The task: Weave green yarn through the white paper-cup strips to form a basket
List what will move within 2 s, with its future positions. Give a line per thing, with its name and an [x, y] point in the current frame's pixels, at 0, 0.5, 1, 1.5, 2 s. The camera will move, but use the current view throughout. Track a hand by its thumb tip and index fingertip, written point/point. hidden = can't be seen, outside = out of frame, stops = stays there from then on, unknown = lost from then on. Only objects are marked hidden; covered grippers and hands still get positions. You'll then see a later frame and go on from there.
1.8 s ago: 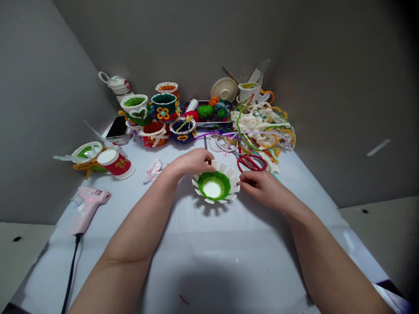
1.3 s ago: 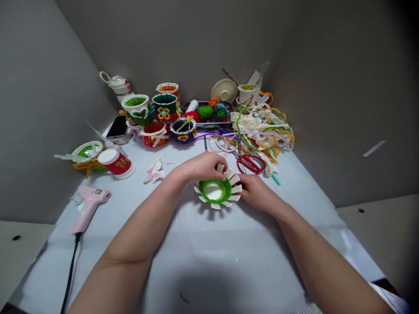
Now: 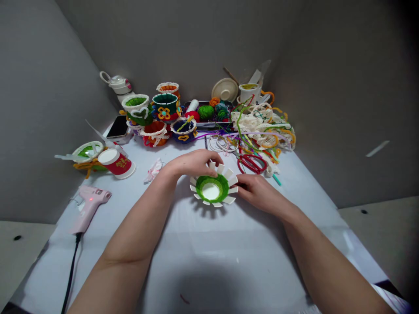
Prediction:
left hand: [215, 174]/[223, 167] [219, 174]/[216, 174] [220, 171]/[217, 171] [210, 170]/[210, 171] [217, 177]/[215, 177]
right hand: [235, 187]/[229, 191] [238, 185]/[234, 187] [242, 181]/[240, 184] [235, 185]/[232, 190] [231, 184]/[227, 185]

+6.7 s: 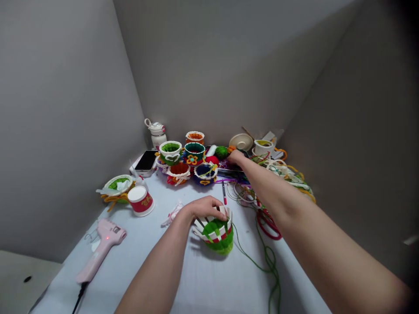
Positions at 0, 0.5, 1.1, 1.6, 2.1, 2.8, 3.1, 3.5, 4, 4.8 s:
slit paper cup woven with green yarn: [216, 231] [216, 233] [219, 236] [233, 244] [237, 247] [241, 249] [239, 252] [237, 251] [240, 252] [239, 245]
green yarn strand: [263, 249] [256, 178] [275, 273] [281, 305] [282, 303] [280, 305] [283, 309] [281, 302] [286, 307] [280, 300]
left hand: [227, 221]/[225, 219] [227, 221]/[225, 219] [232, 227]/[229, 224] [241, 230]/[238, 227] [243, 228]/[232, 229] [241, 230]/[232, 231] [247, 236]/[244, 232] [242, 233]/[237, 232] [239, 231]/[235, 232] [231, 229]/[231, 229]
right hand: [224, 155]/[226, 155] [276, 48]/[260, 61] [303, 206]/[304, 212] [263, 226]/[246, 225] [264, 228]/[253, 244] [258, 236]/[258, 248] [259, 238]/[264, 254] [265, 235]/[261, 246] [269, 252]/[271, 256] [266, 243]/[265, 245]

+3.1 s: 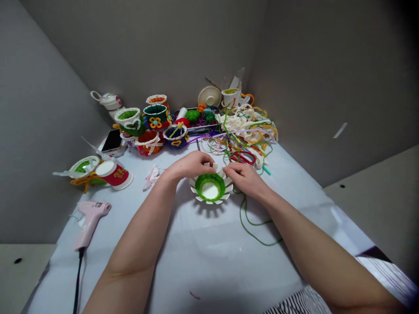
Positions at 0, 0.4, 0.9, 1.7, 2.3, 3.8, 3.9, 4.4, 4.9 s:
left hand: [214, 172]/[214, 171] [211, 172]/[209, 173] [208, 171]/[206, 173] [202, 171]/[203, 172] [217, 176]/[217, 172] [216, 175]/[218, 170] [217, 175]/[217, 172] [214, 172]/[210, 173] [206, 171]/[207, 172]
right hand: [223, 169]/[230, 180] [228, 165]/[229, 177] [229, 175]/[232, 178] [231, 172]/[231, 175] [226, 177]/[223, 179] [226, 178]/[223, 182] [224, 177]/[221, 180] [231, 165]/[232, 170] [232, 174]/[231, 177]

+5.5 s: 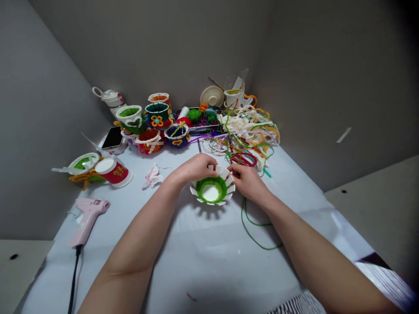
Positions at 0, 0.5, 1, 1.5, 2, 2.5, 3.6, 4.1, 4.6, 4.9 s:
green yarn strand: [244, 213] [243, 207] [247, 207] [246, 206] [247, 210] [247, 213] [250, 209] [252, 212] [252, 213] [256, 205]
left hand: [217, 175]/[215, 175] [216, 172]/[212, 173] [210, 170]/[208, 172] [211, 171]/[208, 172] [208, 172]/[216, 169] [219, 178]/[215, 178] [213, 173]/[208, 173] [206, 174]/[208, 173] [217, 176]/[214, 176] [214, 172]/[211, 172]
right hand: [228, 176]/[225, 178] [230, 170]/[233, 175] [233, 171]/[233, 174] [234, 172]/[233, 175] [231, 177]/[228, 180] [227, 176]/[225, 178] [231, 173]/[230, 176] [230, 181]/[226, 185] [227, 177]/[225, 182] [234, 168]/[235, 173]

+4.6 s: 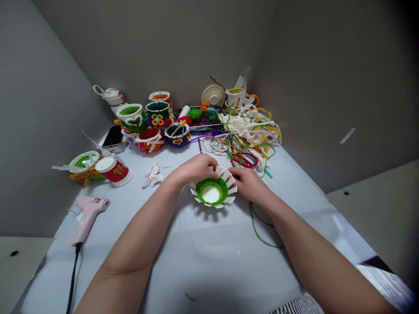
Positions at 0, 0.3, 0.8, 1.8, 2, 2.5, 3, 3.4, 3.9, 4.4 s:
green yarn strand: [252, 214] [257, 206] [255, 208] [254, 200] [251, 202] [254, 211] [255, 213] [251, 197] [251, 201] [251, 206]
left hand: [217, 176]/[215, 176] [214, 171]/[212, 172] [208, 172]/[210, 172] [215, 172]/[211, 173] [214, 172]/[210, 173] [204, 173]/[206, 173] [214, 176]/[210, 177] [210, 171]/[206, 171] [209, 171]/[207, 171] [202, 173]/[203, 174]
right hand: [228, 177]/[225, 182] [234, 168]/[235, 173] [235, 180]/[234, 184] [234, 169]/[236, 174] [232, 176]/[230, 179] [229, 182]/[224, 184] [226, 180]/[223, 183] [233, 170]/[234, 174] [231, 175]/[230, 178] [227, 178]/[224, 181]

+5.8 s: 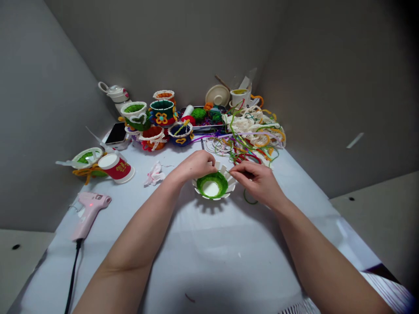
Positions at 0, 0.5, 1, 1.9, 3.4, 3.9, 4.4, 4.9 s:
green yarn strand: [247, 196] [248, 197] [249, 201] [231, 175] [234, 171] [233, 176] [233, 173] [234, 171]
left hand: [215, 170]/[213, 171] [209, 170]/[211, 172] [221, 177]/[220, 175] [216, 170]/[212, 172] [216, 171]/[213, 173] [214, 171]/[212, 173] [221, 179]/[226, 173] [217, 172]/[215, 173]
right hand: [234, 173]/[231, 176] [235, 180]/[233, 183] [229, 180]/[228, 184] [236, 177]/[233, 180] [237, 171]/[237, 175] [240, 177]/[237, 180] [232, 181]/[229, 185] [237, 172]/[237, 175]

